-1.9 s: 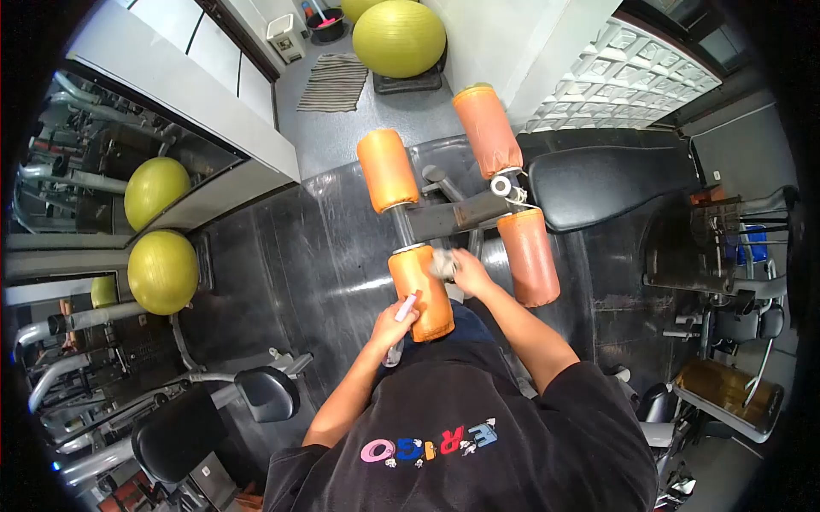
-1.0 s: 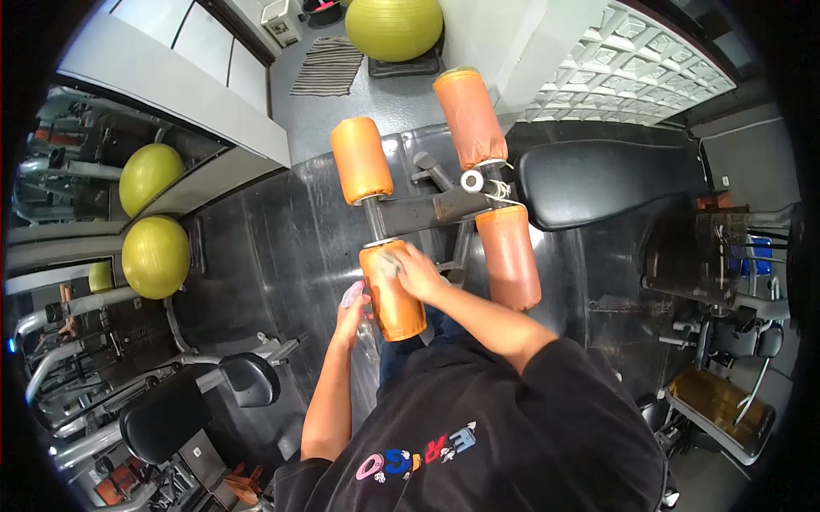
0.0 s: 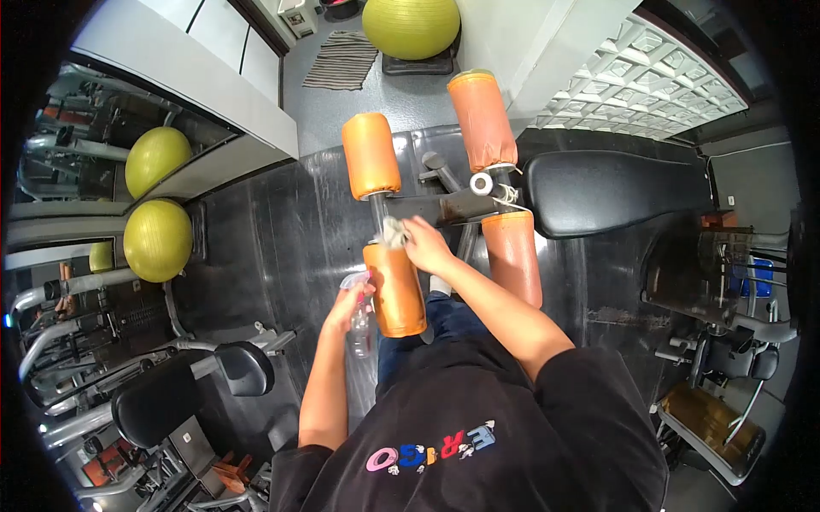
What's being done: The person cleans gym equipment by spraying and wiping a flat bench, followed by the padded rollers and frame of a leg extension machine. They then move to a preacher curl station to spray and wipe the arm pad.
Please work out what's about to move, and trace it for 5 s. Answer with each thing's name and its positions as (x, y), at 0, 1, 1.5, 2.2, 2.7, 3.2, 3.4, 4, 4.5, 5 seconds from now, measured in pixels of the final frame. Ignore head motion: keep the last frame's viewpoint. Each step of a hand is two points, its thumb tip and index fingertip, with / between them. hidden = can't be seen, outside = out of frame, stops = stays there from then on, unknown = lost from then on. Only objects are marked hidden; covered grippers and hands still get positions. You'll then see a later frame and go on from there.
clear spray bottle with pink nozzle: (359, 320) (363, 318) (308, 354) (262, 360) (235, 288) (260, 177) (265, 148) (330, 127) (374, 87) (399, 96)
grey cleaning cloth: (393, 233) (395, 343) (373, 252) (310, 292) (340, 236) (358, 205) (351, 225) (320, 241) (394, 205) (380, 187)
left hand: (363, 282)/(368, 276) (368, 286)/(374, 280) (317, 335)/(324, 321) (270, 357)/(272, 351) (241, 269)/(249, 269) (279, 177)/(277, 176) (278, 156)/(279, 153) (341, 140)/(340, 137) (371, 97)/(372, 96) (389, 110)/(398, 110)
right hand: (409, 241)/(400, 225) (406, 339)/(401, 338) (386, 270)/(381, 253) (322, 291)/(319, 280) (343, 241)/(345, 233) (356, 215)/(364, 206) (350, 234)/(359, 230) (316, 248)/(327, 245) (375, 204)/(388, 210) (369, 184)/(379, 194)

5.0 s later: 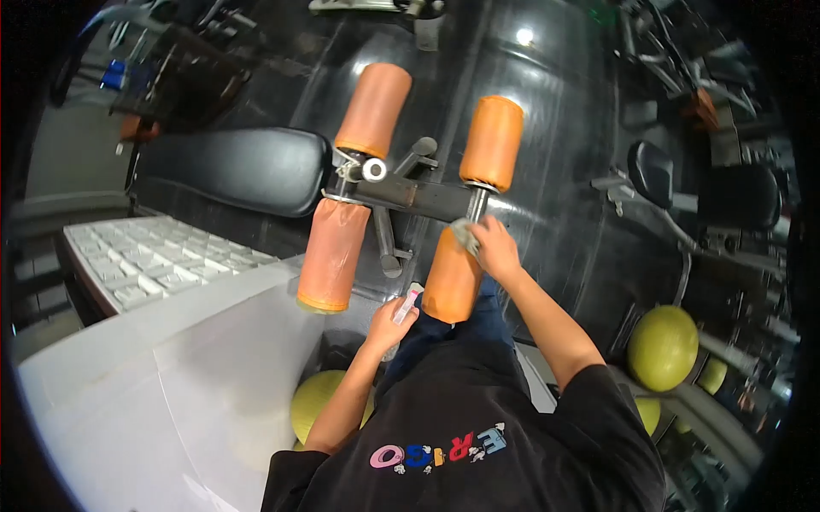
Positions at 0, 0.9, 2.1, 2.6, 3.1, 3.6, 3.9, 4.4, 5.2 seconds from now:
clear spray bottle with pink nozzle: (400, 320) (415, 315) (423, 305) (416, 299) (410, 302) (427, 309) (419, 311) (404, 333) (372, 347)
grey cleaning cloth: (465, 236) (453, 308) (460, 302) (452, 324) (443, 342) (455, 245) (466, 307) (531, 222) (448, 311)
left hand: (417, 310)/(408, 307) (434, 298)/(432, 295) (438, 276)/(436, 268) (432, 272)/(424, 260) (421, 273)/(415, 263) (426, 280)/(417, 266) (431, 281)/(427, 279) (415, 307)/(412, 293) (385, 328)/(386, 327)
right hand: (474, 244)/(470, 229) (466, 319)/(456, 307) (474, 308)/(465, 299) (456, 324)/(444, 319) (459, 340)/(443, 335) (468, 255)/(463, 245) (481, 304)/(457, 300) (539, 227)/(533, 212) (454, 314)/(442, 298)

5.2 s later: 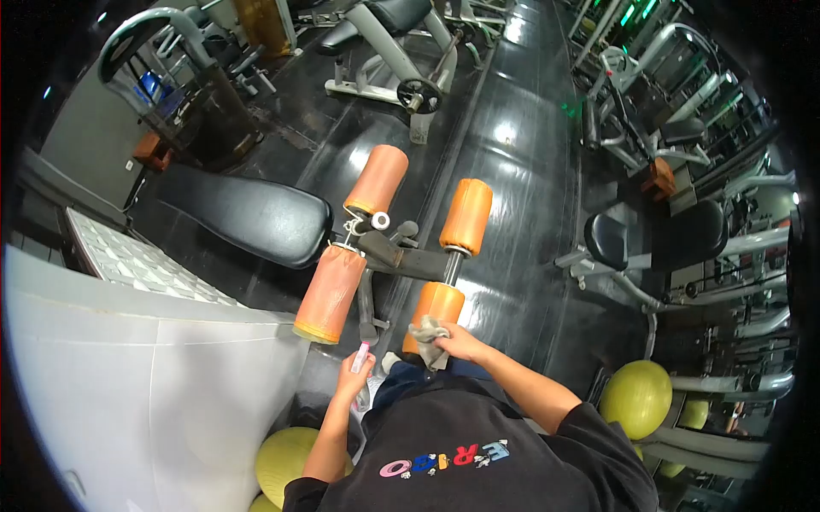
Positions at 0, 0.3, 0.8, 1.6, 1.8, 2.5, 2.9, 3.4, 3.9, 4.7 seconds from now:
clear spray bottle with pink nozzle: (359, 374) (384, 356) (428, 328) (448, 325) (448, 324) (480, 294) (457, 314) (456, 318) stops
grey cleaning cloth: (429, 340) (451, 336) (505, 259) (515, 246) (509, 243) (458, 206) (439, 268) (403, 276) (398, 266) (376, 258)
left hand: (373, 356)/(373, 357) (394, 328)/(390, 336) (420, 301)/(421, 311) (440, 292)/(442, 305) (446, 291)/(440, 298) (461, 277)/(464, 281) (431, 307)/(437, 305) stops
right hand: (435, 342)/(425, 330) (456, 335)/(444, 324) (509, 257)/(496, 249) (521, 245)/(506, 238) (515, 242)/(501, 230) (456, 202)/(441, 202) (459, 270)/(445, 273) (410, 272)/(398, 275) (411, 257)/(398, 261) (388, 249)/(375, 250)

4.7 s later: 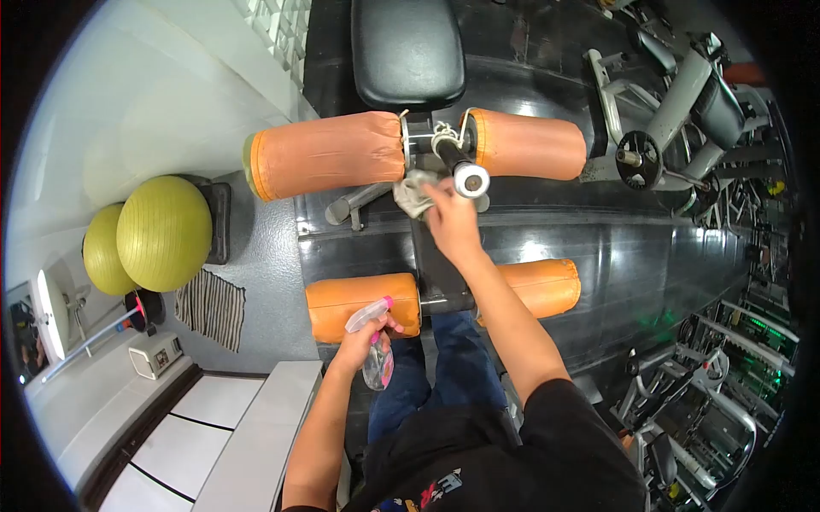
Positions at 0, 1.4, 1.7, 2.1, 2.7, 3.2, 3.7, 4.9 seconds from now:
clear spray bottle with pink nozzle: (375, 346) (384, 352) (391, 354) (380, 351) (382, 351) (429, 359) (391, 355) (384, 339)
grey cleaning cloth: (414, 193) (408, 254) (413, 249) (424, 240) (433, 294) (450, 379) (450, 293) (438, 339)
left hand: (381, 314)/(389, 322) (393, 343)/(397, 343) (395, 346)/(400, 339) (394, 342)/(402, 338) (395, 342)/(399, 342) (444, 353)/(436, 349) (409, 350)/(406, 348) (401, 335)/(401, 333)
right hand: (436, 206)/(426, 186) (430, 254)/(415, 243) (436, 260)/(422, 246) (445, 258)/(430, 239) (456, 311)/(443, 303) (463, 387)/(458, 372) (468, 309)/(458, 290) (441, 331)/(433, 324)

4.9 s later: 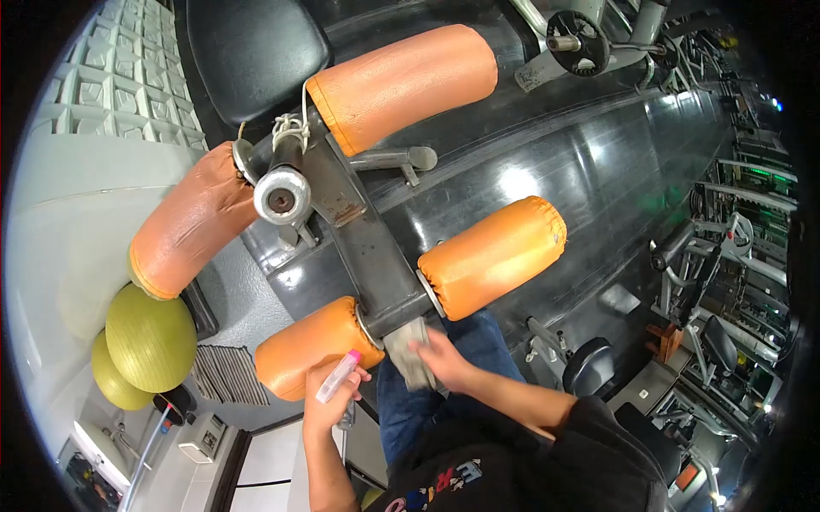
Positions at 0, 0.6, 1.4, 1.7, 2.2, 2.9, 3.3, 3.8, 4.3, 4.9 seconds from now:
clear spray bottle with pink nozzle: (341, 385) (391, 331) (506, 197) (535, 123) (575, 45) outside (346, 12) (355, 51) (419, 12) (413, 22)
grey cleaning cloth: (411, 352) (514, 317) (555, 186) (553, 154) (514, 23) (403, 3) outside outside (294, 147) (277, 160)
left hand: (355, 376)/(360, 369) (407, 304)/(403, 328) (542, 185)/(519, 182) (564, 120)/(545, 105) (595, 32)/(574, 30) outside (329, 27)/(338, 26) (339, 89)/(344, 79) (411, 37)/(418, 30) (416, 48)/(413, 37)
right hand: (410, 343)/(401, 335) (531, 317)/(502, 306) (562, 187)/(539, 177) (559, 154)/(541, 155) (515, 20)/(501, 23) (401, 1)/(390, 7) outside outside (302, 125)/(284, 139) (282, 146)/(280, 150)

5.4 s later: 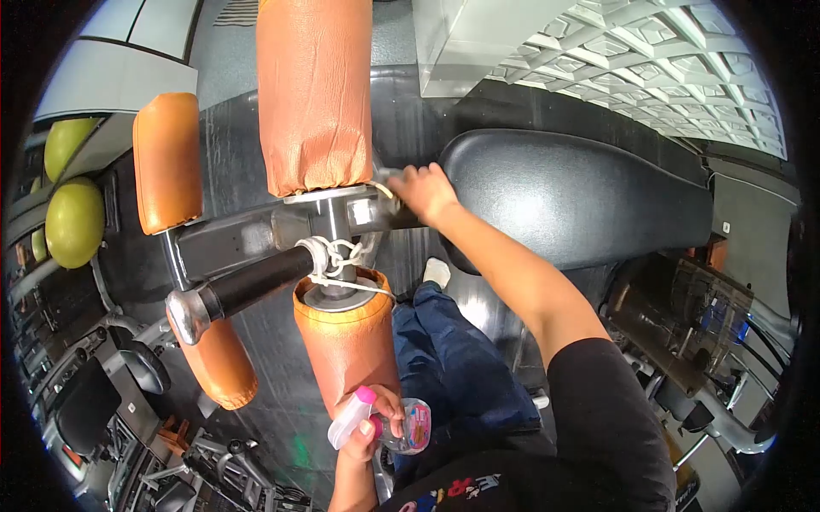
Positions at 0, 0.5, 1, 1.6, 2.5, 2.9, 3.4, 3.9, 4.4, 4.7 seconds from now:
clear spray bottle with pink nozzle: (386, 422) (406, 417) (420, 407) (380, 497) outside outside outside outside outside outside
grey cleaning cloth: (387, 183) (400, 170) (409, 279) (521, 417) outside outside outside outside outside outside
left hand: (366, 428)/(389, 411) (410, 420)/(415, 402) (436, 395)/(437, 390) (401, 496)/(399, 474) outside outside outside outside outside outside
right hand: (407, 194)/(398, 187) (411, 179)/(410, 174) (416, 274)/(409, 270) (530, 422)/(528, 401) outside outside (160, 511)/(165, 510) outside/(189, 511) outside outside

